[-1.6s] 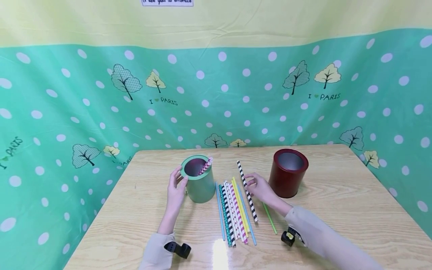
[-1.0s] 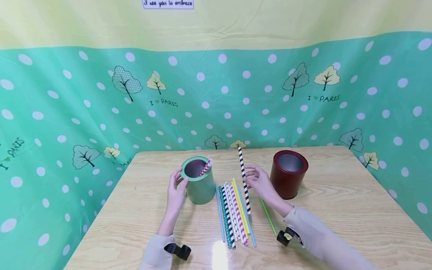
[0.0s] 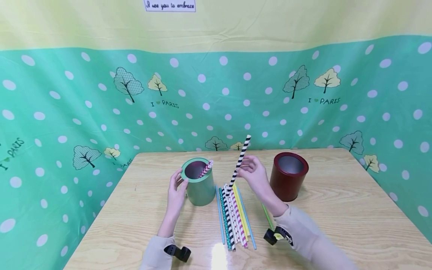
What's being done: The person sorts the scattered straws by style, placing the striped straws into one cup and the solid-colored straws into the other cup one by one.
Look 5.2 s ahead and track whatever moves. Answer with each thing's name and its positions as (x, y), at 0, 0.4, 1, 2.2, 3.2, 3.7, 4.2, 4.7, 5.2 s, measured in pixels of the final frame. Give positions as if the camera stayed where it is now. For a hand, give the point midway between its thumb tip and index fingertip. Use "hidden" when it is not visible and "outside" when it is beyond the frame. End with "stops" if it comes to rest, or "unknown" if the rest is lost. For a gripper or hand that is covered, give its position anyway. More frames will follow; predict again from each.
black and white striped straw: (239, 164) (235, 160) (222, 156) (205, 171) stops
right hand: (237, 164) (233, 159) (221, 157) (213, 162) (228, 183) (231, 190) (234, 196) (234, 197) (234, 199)

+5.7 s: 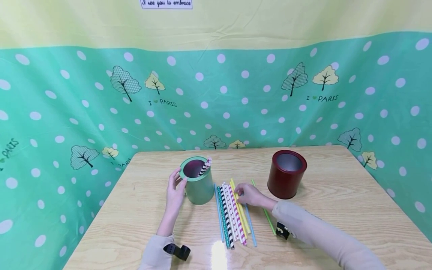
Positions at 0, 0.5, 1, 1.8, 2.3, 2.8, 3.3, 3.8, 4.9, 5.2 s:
thick yellow straw: (240, 205) (241, 206) (242, 205) (243, 199) (240, 192) (237, 186) (233, 176) (228, 165) (211, 154) (207, 156)
right hand: (234, 199) (233, 200) (234, 200) (236, 193) (235, 185) (233, 179) (231, 172) (227, 161) (209, 153) (205, 155)

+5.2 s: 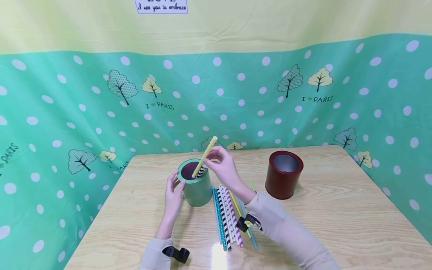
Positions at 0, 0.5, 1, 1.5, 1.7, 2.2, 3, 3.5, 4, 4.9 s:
thick yellow straw: (204, 157) (190, 176) stops
right hand: (202, 157) (208, 161) (217, 175) (221, 188) (223, 191) (227, 199) (228, 206) (228, 209) (229, 212) (230, 214)

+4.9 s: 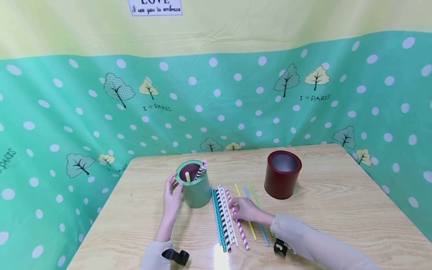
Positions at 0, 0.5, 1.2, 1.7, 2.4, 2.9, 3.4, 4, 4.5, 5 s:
pink and white striped straw: (237, 219) (237, 215) (230, 202) (227, 195) (220, 178) (215, 165) (211, 152) (210, 149) (199, 169) (199, 169)
right hand: (229, 215) (229, 209) (225, 194) (222, 188) (218, 173) (213, 163) (208, 150) (208, 148) (210, 154) (216, 167)

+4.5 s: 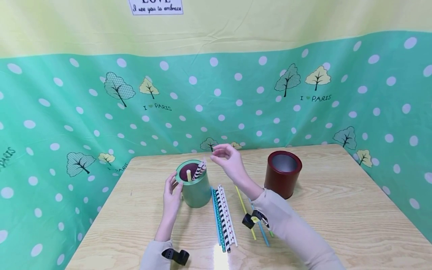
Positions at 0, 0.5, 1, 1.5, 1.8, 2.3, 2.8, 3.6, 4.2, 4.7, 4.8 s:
right hand: (210, 153) (216, 167) (217, 180) (218, 191) (219, 196) (220, 201) (220, 204) (221, 205) stops

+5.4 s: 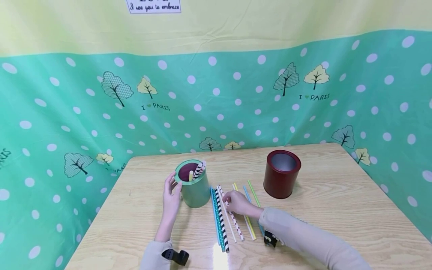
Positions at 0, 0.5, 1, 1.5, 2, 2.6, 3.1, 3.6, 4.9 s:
white straw with red hearts: (232, 214) (232, 214) (233, 211) (232, 204) (229, 194) (226, 182) (222, 168) (218, 155) (199, 154)
right hand: (223, 208) (223, 209) (224, 204) (226, 195) (226, 187) (223, 176) (221, 162) (218, 150) (197, 150)

